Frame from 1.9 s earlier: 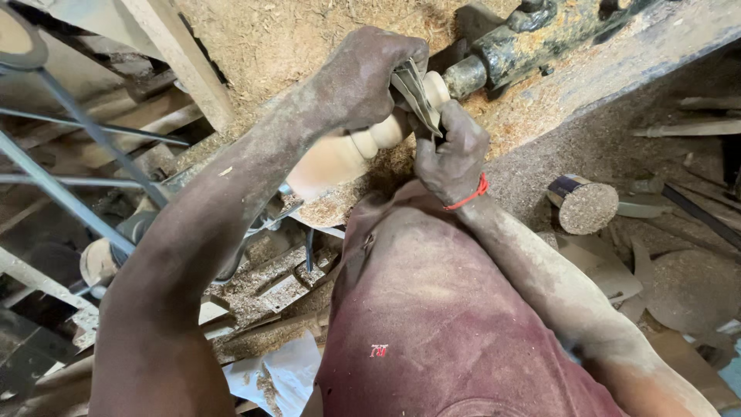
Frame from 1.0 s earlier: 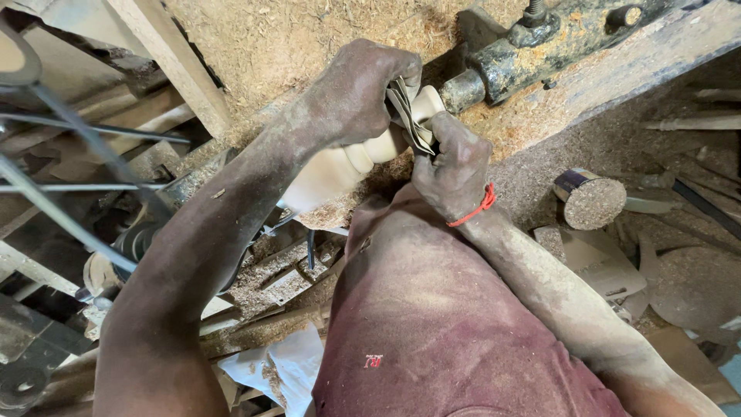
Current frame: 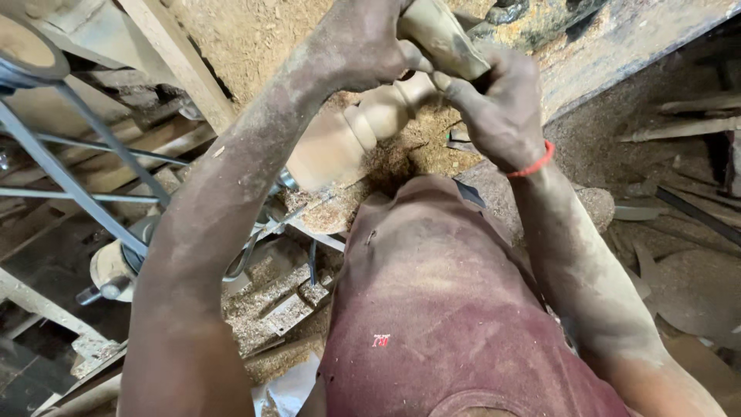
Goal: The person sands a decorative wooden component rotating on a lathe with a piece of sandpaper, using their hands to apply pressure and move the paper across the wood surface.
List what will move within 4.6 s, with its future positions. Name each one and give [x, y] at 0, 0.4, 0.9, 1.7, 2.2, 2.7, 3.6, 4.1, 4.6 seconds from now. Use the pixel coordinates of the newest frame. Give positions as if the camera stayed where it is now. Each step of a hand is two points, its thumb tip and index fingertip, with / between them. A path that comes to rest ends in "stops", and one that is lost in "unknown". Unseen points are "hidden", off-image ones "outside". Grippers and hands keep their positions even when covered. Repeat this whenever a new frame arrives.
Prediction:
folded piece of sandpaper: [442, 39] [425, 81] [406, 89] [405, 77] [434, 83] [416, 90] stops
left hand: [419, 60]/[426, 30] [395, 80]/[410, 71] [376, 88]/[395, 73] [400, 90]/[399, 75] [431, 107]/[440, 76] [409, 90]/[401, 72] [403, 94]/[400, 78] [405, 91]/[406, 81] [406, 91]/[407, 79]
right hand: [441, 77]/[444, 79] [438, 104]/[440, 114] [417, 118]/[422, 103] [419, 99]/[420, 105] [462, 105]/[451, 86] [422, 121]/[422, 104] [416, 126]/[413, 107] [426, 129]/[424, 123] [430, 130]/[428, 123]

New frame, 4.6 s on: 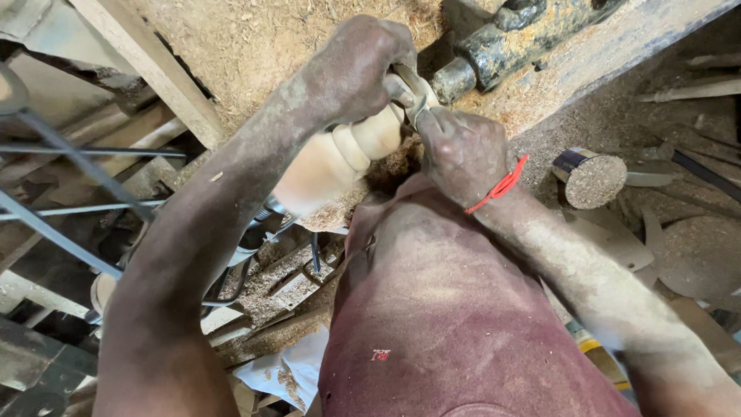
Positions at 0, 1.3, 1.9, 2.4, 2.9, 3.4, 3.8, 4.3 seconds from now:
folded piece of sandpaper: [413, 93] [410, 86] [414, 72] [414, 78] [416, 84] [409, 81] [401, 75] [400, 80]
left hand: [405, 90]/[406, 77] [403, 94]/[395, 70] [417, 84]/[391, 66] [392, 79]/[383, 54] [399, 97]/[408, 62] [390, 95]/[409, 71] [391, 105]/[406, 78] [395, 111]/[405, 77]
right hand: [434, 133]/[431, 125] [412, 118]/[402, 113] [414, 116]/[411, 100] [409, 111]/[416, 104] [403, 114]/[414, 101] [407, 117]/[401, 107] [407, 114]/[395, 104] [397, 117]/[403, 114]

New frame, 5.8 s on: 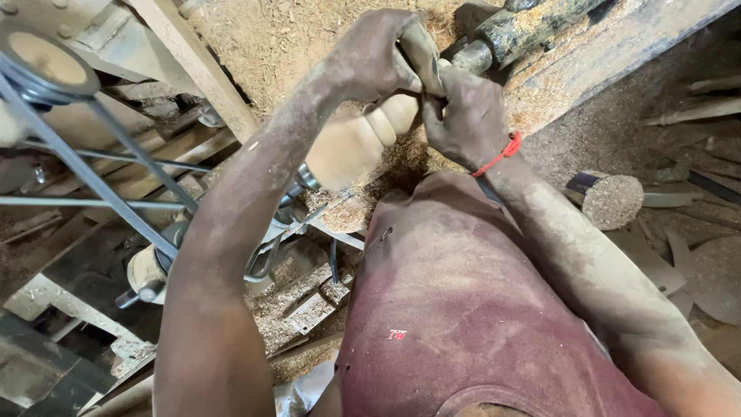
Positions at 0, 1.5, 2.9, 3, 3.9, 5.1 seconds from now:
folded piece of sandpaper: [421, 56] [424, 54] [413, 88] stops
left hand: [412, 85]/[424, 72] [411, 71]/[423, 64] [393, 87]/[403, 72] [395, 90]/[404, 69] [397, 94]/[394, 82] [401, 100]/[391, 90]
right hand: [434, 89]/[439, 90] [427, 91]/[441, 82] [429, 117]/[422, 74] [431, 117]/[420, 75] [440, 114]/[420, 78] [440, 102]/[417, 82]

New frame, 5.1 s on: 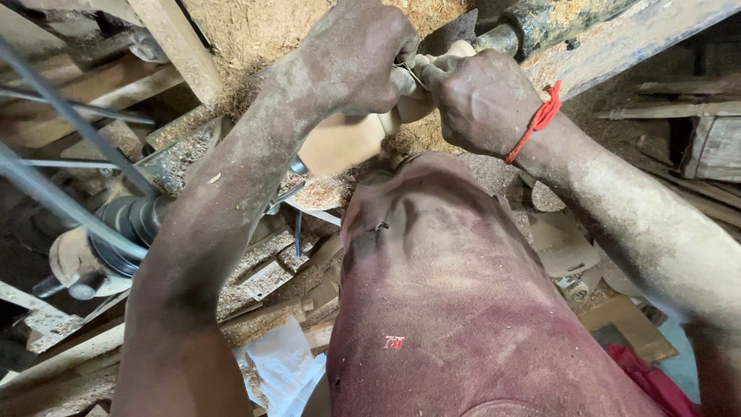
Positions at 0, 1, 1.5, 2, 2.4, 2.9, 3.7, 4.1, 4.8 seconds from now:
folded piece of sandpaper: [412, 74] [412, 71] [410, 70] [415, 62] [413, 66] [411, 70] [408, 72] [593, 65] [547, 165]
left hand: [401, 86]/[391, 72] [393, 76]/[387, 72] [398, 77]/[393, 65] [406, 76]/[389, 64] [404, 83]/[384, 70] [394, 77]/[378, 71] [388, 73]/[392, 62] [412, 82]/[421, 28] [392, 122]/[394, 86]
right hand: [448, 94]/[423, 66] [451, 92]/[436, 79] [441, 88]/[426, 68] [441, 78]/[427, 69] [442, 88]/[418, 49] [442, 86]/[426, 70] [429, 96]/[414, 63] [578, 109]/[555, 129] [543, 194]/[529, 198]

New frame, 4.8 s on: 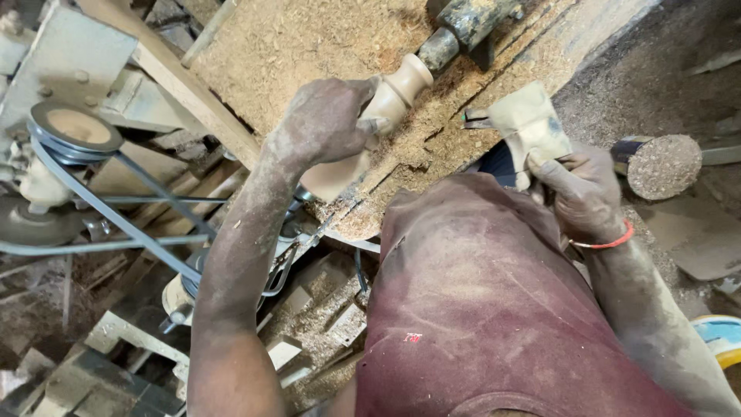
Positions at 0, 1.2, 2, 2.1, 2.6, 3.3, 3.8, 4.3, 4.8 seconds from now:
folded piece of sandpaper: [530, 130] [428, 137] [415, 107] [417, 90] [409, 93] [391, 100] [387, 97] stops
left hand: [373, 134]/[370, 106] [410, 143]/[408, 127] [388, 103]/[390, 98] [386, 93]/[386, 89] [388, 85]/[380, 72] [372, 104]/[369, 100] [381, 114]/[365, 101] [374, 115]/[364, 101] [357, 115]/[358, 107]
right hand: [535, 158]/[525, 167] [446, 140]/[435, 135] [421, 117]/[418, 98] [420, 123]/[415, 105] [416, 107]/[415, 97] [405, 130]/[392, 82] [407, 124]/[385, 79] [408, 122]/[388, 93] [406, 122]/[393, 104]

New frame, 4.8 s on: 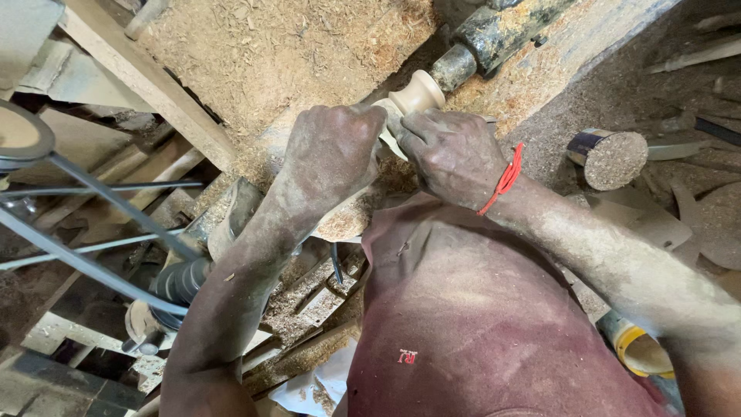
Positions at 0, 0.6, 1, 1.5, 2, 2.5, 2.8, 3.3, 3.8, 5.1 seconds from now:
left hand: [360, 143]/[362, 135] [368, 140]/[370, 130] [376, 137]/[374, 125] [372, 124]/[377, 118] [390, 144]/[372, 120] [387, 145]/[370, 124] [396, 151]/[366, 129] [393, 149]/[366, 130] [376, 139]/[374, 123] [380, 135]/[371, 120]
right hand: [416, 153]/[401, 132] [421, 153]/[395, 115] [415, 150]/[394, 112] [417, 156]/[391, 112] [416, 146]/[394, 119] [417, 148]/[394, 128] [416, 148]/[399, 132] [422, 145]/[396, 123] [424, 139]/[411, 121] [418, 132]/[417, 117]

